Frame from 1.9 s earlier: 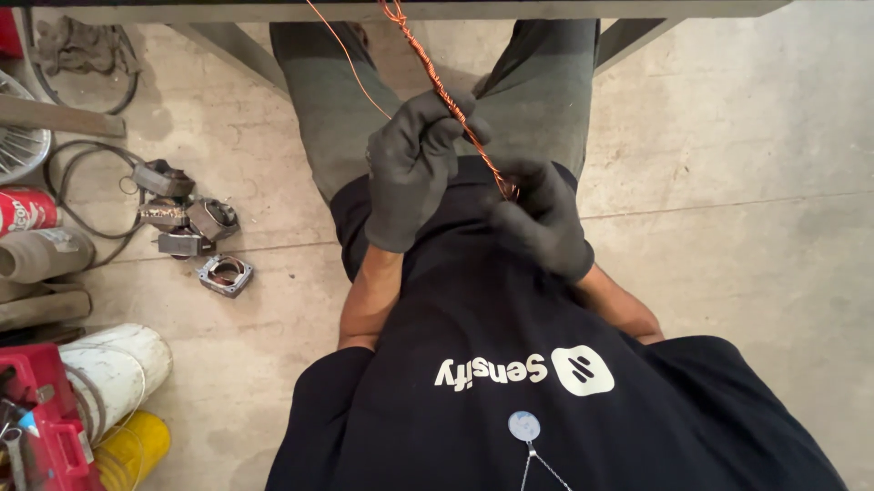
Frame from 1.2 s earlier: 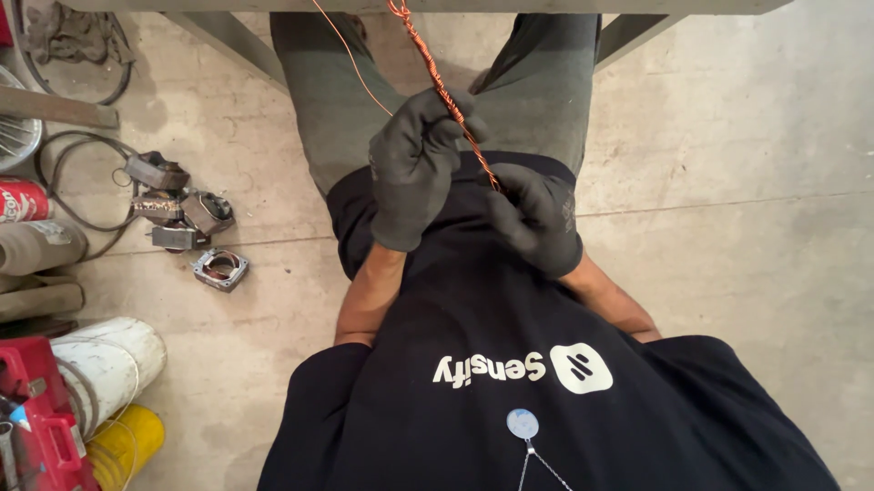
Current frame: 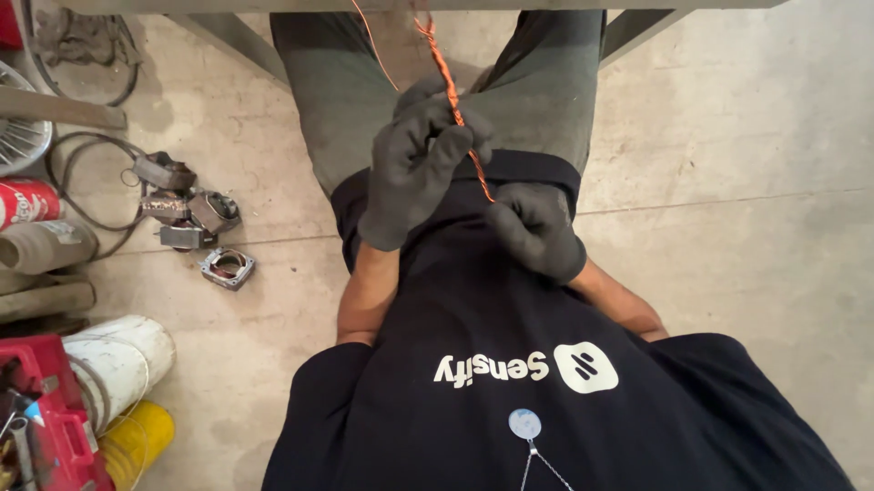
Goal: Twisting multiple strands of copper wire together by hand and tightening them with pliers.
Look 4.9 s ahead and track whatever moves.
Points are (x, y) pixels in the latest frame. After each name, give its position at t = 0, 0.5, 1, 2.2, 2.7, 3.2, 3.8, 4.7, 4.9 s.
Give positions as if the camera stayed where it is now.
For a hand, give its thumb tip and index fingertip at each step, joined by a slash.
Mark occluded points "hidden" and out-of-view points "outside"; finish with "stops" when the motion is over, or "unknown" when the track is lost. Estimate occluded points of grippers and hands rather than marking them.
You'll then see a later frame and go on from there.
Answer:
twisted copper wire bundle: (455, 109) (438, 125) (436, 124) (421, 127) (480, 103) (461, 110) (466, 105) (455, 95) (455, 92)
left hand: (462, 123)/(478, 150) (421, 113)/(444, 114) (454, 134)/(461, 135) (425, 128)/(437, 143) (436, 151)/(457, 116) (467, 135)/(474, 139) (461, 125)/(475, 129) (447, 104)/(456, 110) (450, 106)/(454, 118)
right hand: (492, 205)/(502, 226) (477, 219)/(494, 229) (479, 217)/(493, 226) (481, 215)/(486, 219) (516, 194)/(501, 209) (499, 197)/(501, 225) (492, 197)/(483, 155) (481, 212)/(516, 154) (499, 190)/(509, 158)

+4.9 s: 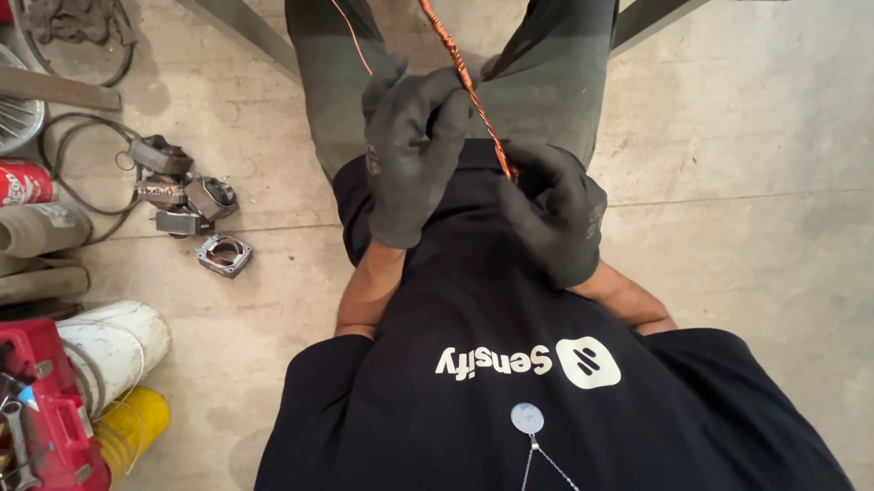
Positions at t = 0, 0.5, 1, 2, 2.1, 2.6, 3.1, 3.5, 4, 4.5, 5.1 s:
twisted copper wire bundle: (466, 79) (462, 87) (458, 80) (456, 72) (455, 73) (448, 74) (454, 75) (441, 77) (452, 73) (440, 69) (436, 74)
left hand: (461, 94)/(464, 106) (454, 99)/(454, 133) (454, 92)/(459, 109) (443, 85)/(451, 114) (447, 88)/(462, 104) (432, 81)/(445, 95) (442, 92)/(460, 97) (424, 86)/(449, 81) (443, 91)/(460, 99) (421, 82)/(440, 77) (428, 88)/(438, 97)
right hand: (507, 182)/(518, 149) (503, 179)/(506, 185) (496, 171)/(494, 146) (499, 157)/(490, 132) (505, 155)/(493, 135) (497, 151)/(490, 141) (485, 166)/(478, 164) (496, 144)/(470, 155) (486, 153)/(482, 187) (474, 172)/(485, 124) (483, 156)/(476, 167)

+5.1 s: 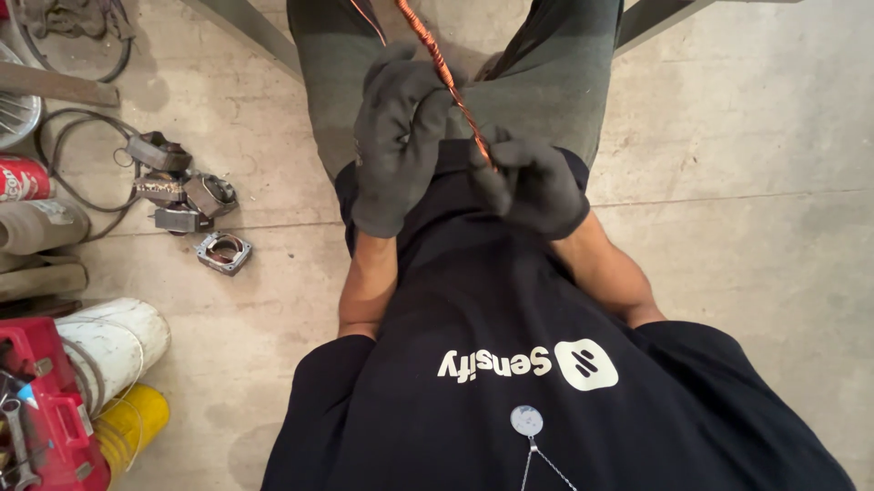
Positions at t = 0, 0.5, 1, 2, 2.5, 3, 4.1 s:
twisted copper wire bundle: (445, 75) (432, 69) (416, 66) (378, 23) outside outside outside
left hand: (438, 91)/(448, 98) (421, 88)/(431, 89) (413, 80)/(421, 75) (392, 30)/(402, 52) (406, 11)/(401, 25) outside outside
right hand: (491, 158)/(484, 169) (477, 149)/(475, 121) (472, 127)/(471, 145) (469, 124)/(499, 155) (481, 78)/(478, 94) (486, 79)/(456, 88) (496, 55)/(488, 71)

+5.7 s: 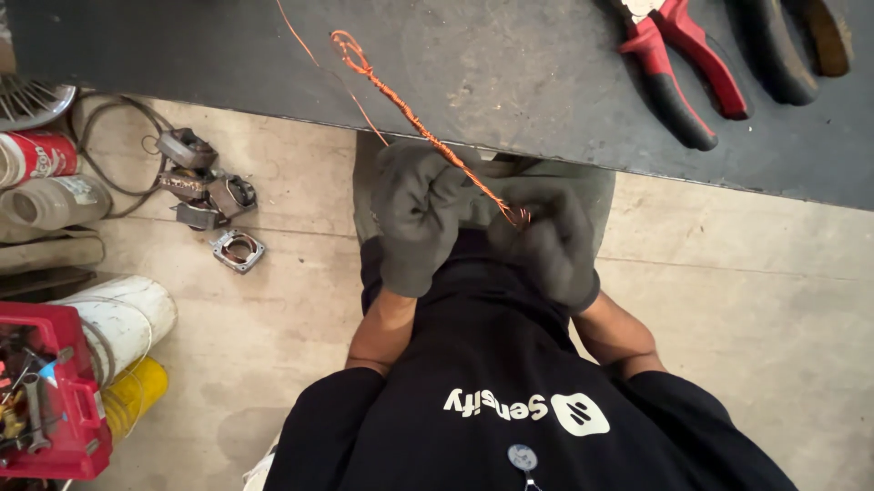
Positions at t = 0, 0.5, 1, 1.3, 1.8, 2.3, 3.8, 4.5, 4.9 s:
twisted copper wire bundle: (427, 135) (423, 129) (422, 126) (412, 119) (401, 118) (390, 121) (394, 128) (410, 103) (398, 116)
left hand: (466, 170)/(478, 176) (461, 166)/(470, 168) (459, 156)/(466, 153) (450, 153)/(456, 152) (442, 153)/(447, 159) (430, 147)/(434, 156) (439, 166)/(435, 143) (437, 151)/(451, 142) (420, 149)/(440, 146)
right hand: (512, 220)/(530, 223) (505, 225)/(513, 222) (516, 192)/(545, 251) (495, 218)/(497, 186) (490, 209)/(479, 178) (469, 209)/(504, 153) (485, 200)/(475, 158) (492, 194)/(464, 204) (475, 189)/(502, 245)

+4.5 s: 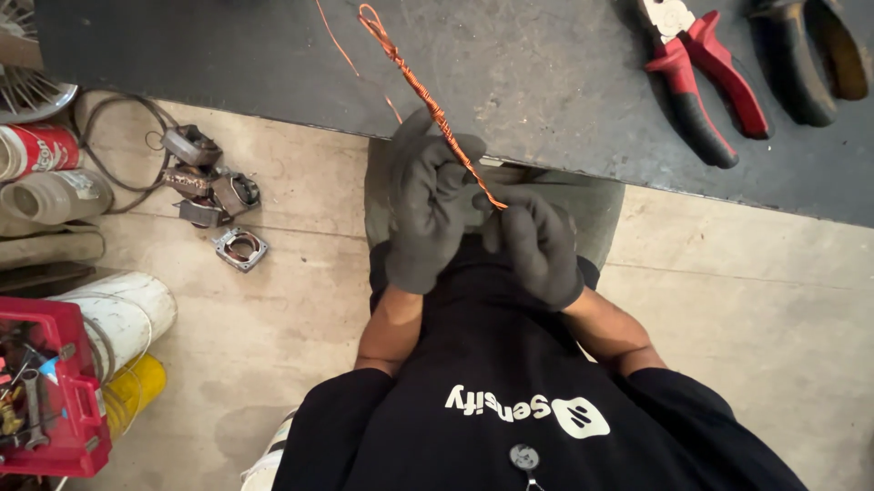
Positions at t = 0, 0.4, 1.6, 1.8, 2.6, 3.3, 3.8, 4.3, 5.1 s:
twisted copper wire bundle: (437, 115) (425, 127) (411, 137) (398, 131) (415, 142) (391, 127) (405, 115) (420, 119) (418, 136)
left hand: (465, 164)/(478, 154) (449, 162)/(467, 158) (467, 159)/(470, 133) (475, 162)/(475, 146) (453, 183)/(463, 192) (441, 158)/(451, 163) (445, 150)/(443, 165) (426, 144)/(451, 165) (441, 149)/(454, 151)
right hand: (514, 206)/(485, 215) (496, 200)/(521, 256) (488, 209)/(470, 197) (483, 226)/(474, 222) (499, 205)/(478, 205) (480, 204)/(464, 207) (489, 194)/(486, 218) (480, 198)/(496, 237) (561, 184)/(547, 172)

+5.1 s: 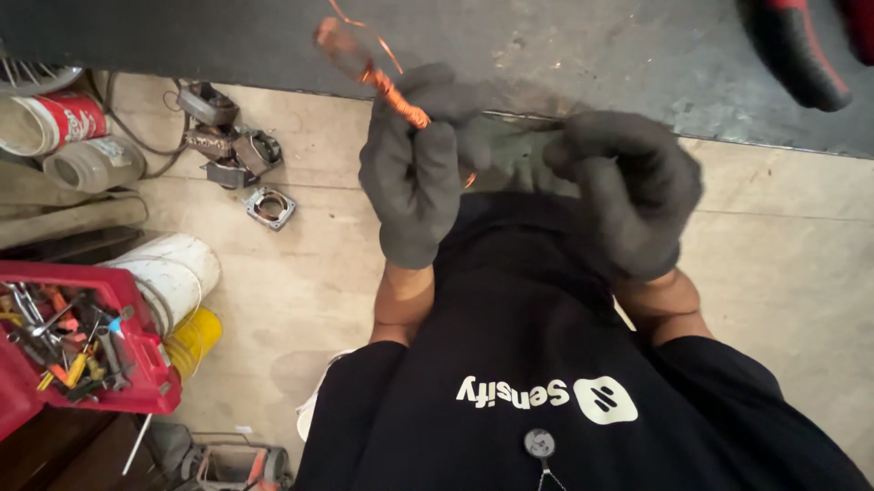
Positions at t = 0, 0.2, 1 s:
twisted copper wire bundle: (407, 109) (352, 141) (489, 137)
left hand: (434, 126)/(455, 122) (384, 142)/(417, 169) (474, 147)/(498, 100)
right hand: (591, 153)/(573, 139) (605, 142)/(576, 133) (591, 137)/(566, 134)

